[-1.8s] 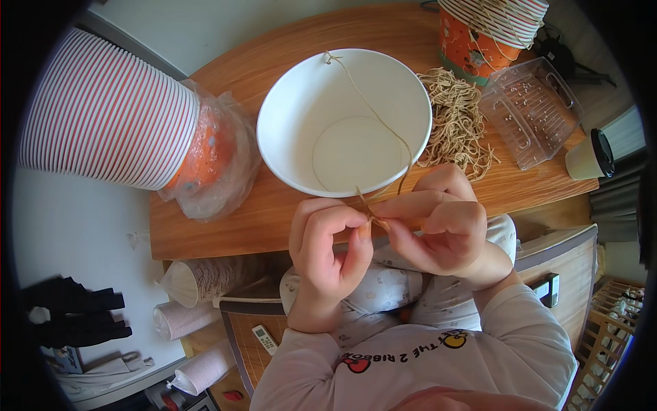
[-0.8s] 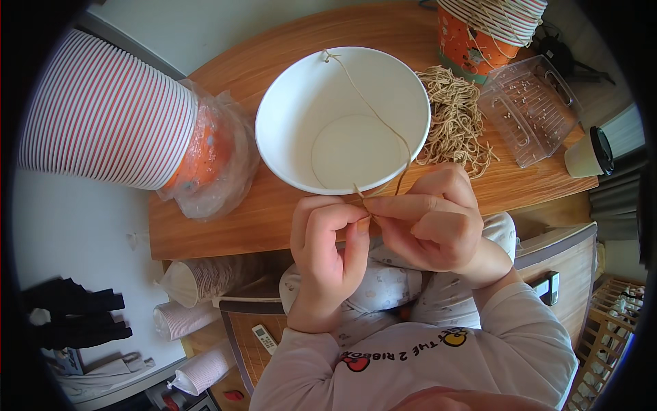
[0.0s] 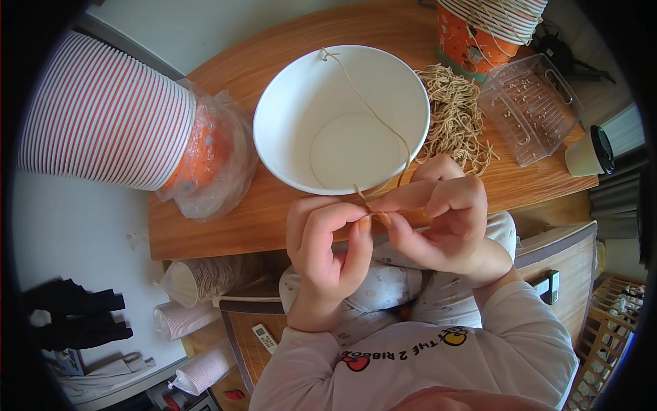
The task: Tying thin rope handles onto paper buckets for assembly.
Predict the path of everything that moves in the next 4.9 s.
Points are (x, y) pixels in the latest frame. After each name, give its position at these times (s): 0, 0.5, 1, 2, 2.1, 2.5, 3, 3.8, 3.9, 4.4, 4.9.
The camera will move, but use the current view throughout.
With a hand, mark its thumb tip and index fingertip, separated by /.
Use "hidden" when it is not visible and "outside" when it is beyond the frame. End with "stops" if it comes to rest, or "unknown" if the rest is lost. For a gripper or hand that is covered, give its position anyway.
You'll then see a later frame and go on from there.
orange paper bucket with white inside: (341, 120) (341, 120) (341, 120) (341, 120) (341, 120) (342, 111) (343, 107) (344, 102) stops
thin tan rope handle: (385, 123) (385, 124) (386, 124) (386, 124) (386, 124) (388, 115) (390, 112) (390, 102) stops
left hand: (361, 214)/(357, 208) (361, 213)/(355, 209) (368, 215)/(362, 212) (364, 209)/(364, 206) (366, 207)/(363, 205) (360, 196)/(356, 192) (360, 192)/(355, 187) (352, 186)/(351, 175) (352, 184)/(351, 174) (363, 189)/(356, 178) (361, 185)/(359, 175)
right hand: (385, 213)/(427, 205) (388, 213)/(425, 205) (387, 217)/(419, 214) (388, 216)/(413, 200) (393, 210)/(413, 201) (396, 201)/(400, 184) (386, 193)/(400, 177) (377, 194)/(393, 181) (375, 195)/(393, 181) (382, 193)/(392, 182) (383, 192)/(396, 184)

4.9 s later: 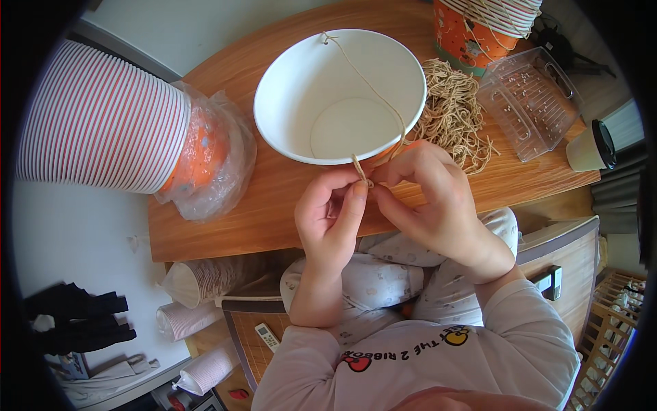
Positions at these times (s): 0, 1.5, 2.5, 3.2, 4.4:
thin tan rope handle: (386, 102) (387, 111) (384, 115) (384, 113) (381, 124)
left hand: (359, 183)/(357, 174) (364, 194)/(360, 189) (362, 194)/(358, 190) (364, 195)/(360, 183) (357, 204)/(360, 196)
right hand: (382, 190)/(394, 182) (389, 190)/(396, 178) (386, 192)/(396, 181) (385, 199)/(395, 186) (386, 212)/(396, 203)

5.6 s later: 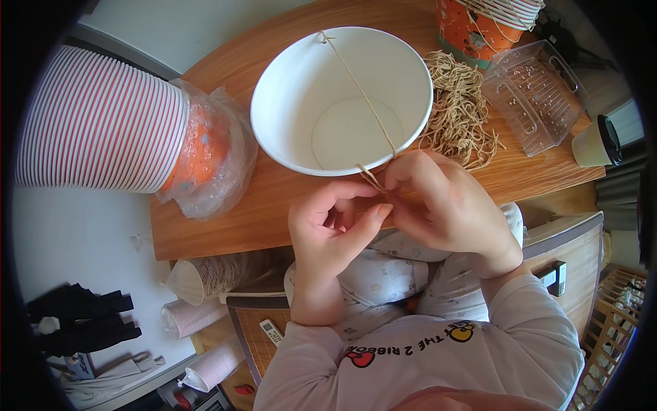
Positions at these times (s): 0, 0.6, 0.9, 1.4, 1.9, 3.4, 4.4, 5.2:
orange paper bucket with white inside: (342, 102) (343, 100) (345, 97) (346, 99) (344, 99) (364, 113) (533, 70) outside
thin tan rope handle: (378, 119) (379, 117) (377, 115) (384, 118) (385, 118) (448, 77) hidden hidden
left hand: (383, 206)/(373, 192) (382, 192)/(375, 190) (385, 190)/(377, 188) (374, 216)/(360, 199) (386, 225)/(384, 200) (311, 198)/(325, 205) (368, 306)/(374, 289) (310, 285)/(316, 284)
right hand: (400, 205)/(400, 187) (407, 204)/(398, 178) (407, 206)/(399, 178) (406, 209)/(406, 195) (406, 223)/(418, 218) (465, 164)/(485, 148) unknown

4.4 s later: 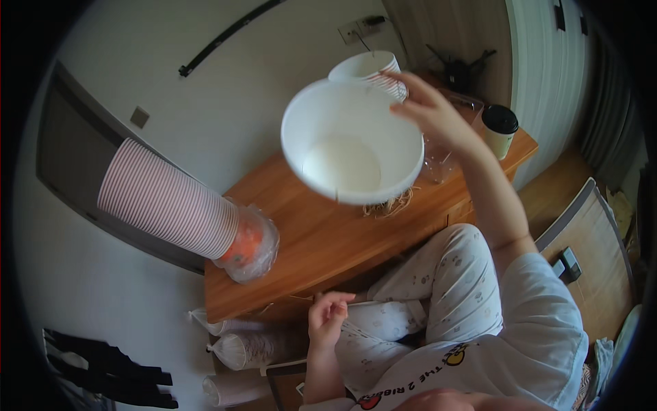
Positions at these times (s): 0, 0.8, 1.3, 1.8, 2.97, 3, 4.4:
orange paper bucket with white inside: (352, 142) (356, 58) (357, 70) (352, 72) (358, 74) stops
left hand: (343, 305)/(348, 297) (325, 330)/(330, 329) (329, 333)/(335, 332) outside/(273, 400) unknown
right hand: (394, 108)/(382, 78) (364, 24)/(371, 26) (373, 51)/(378, 49) (361, 79)/(364, 74) (502, 165)/(494, 132) (505, 176)/(496, 145) (211, 242)/(198, 235)

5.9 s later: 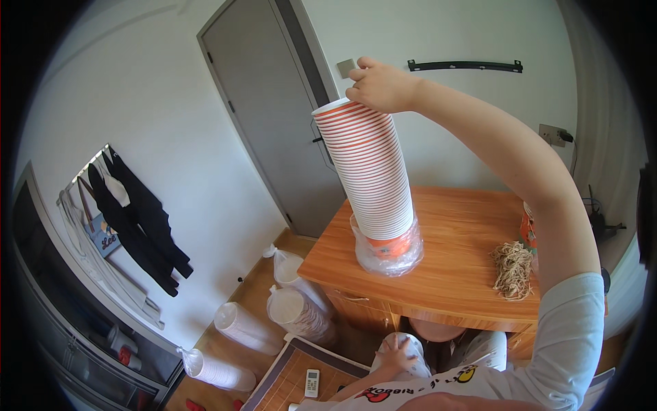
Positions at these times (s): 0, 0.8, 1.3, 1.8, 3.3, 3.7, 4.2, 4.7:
orange paper bucket with white inside: (349, 110) (416, 56) (471, 265) (459, 262) (457, 268) stops
thin tan rope handle: hidden hidden hidden hidden hidden hidden (459, 393) (444, 379)
left hand: (416, 357)/(407, 339) (416, 360)/(410, 343) (411, 358)/(407, 341) (407, 360)/(403, 344) (405, 357)/(402, 341) (449, 393)/(456, 372) (452, 371)/(454, 374) (440, 359)/(437, 370)
right hand: (365, 98)/(364, 97) (449, 4)/(444, 1) (495, 253)/(492, 248) (492, 279)/(487, 273) outside (454, 394)/(449, 392) (458, 374)/(461, 367) (461, 366)/(478, 349)

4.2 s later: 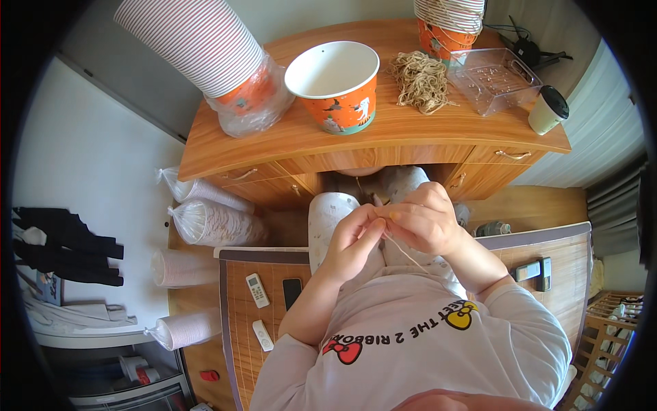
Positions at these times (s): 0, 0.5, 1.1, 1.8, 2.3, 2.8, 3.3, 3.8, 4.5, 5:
thin tan rope handle: (402, 252) (371, 236) (352, 212) (349, 214) (353, 228) hidden hidden hidden hidden (380, 190)
left hand: (379, 222)/(385, 225) (348, 207)/(354, 224) (328, 204)/(336, 218) (353, 190)/(353, 200) (356, 187)/(361, 193) (344, 170)/(340, 174) (322, 171)/(334, 187) (317, 178)/(329, 189) (347, 204)/(354, 206) (374, 192)/(384, 182)
right hand: (389, 224)/(386, 212) (390, 212)/(406, 182) (379, 198)/(390, 172) (385, 180)/(393, 166) (392, 177)/(391, 171) (432, 166)/(427, 160) (426, 169)/(423, 159) (425, 180)/(422, 164) (419, 189)/(411, 184) (386, 202)/(379, 189)

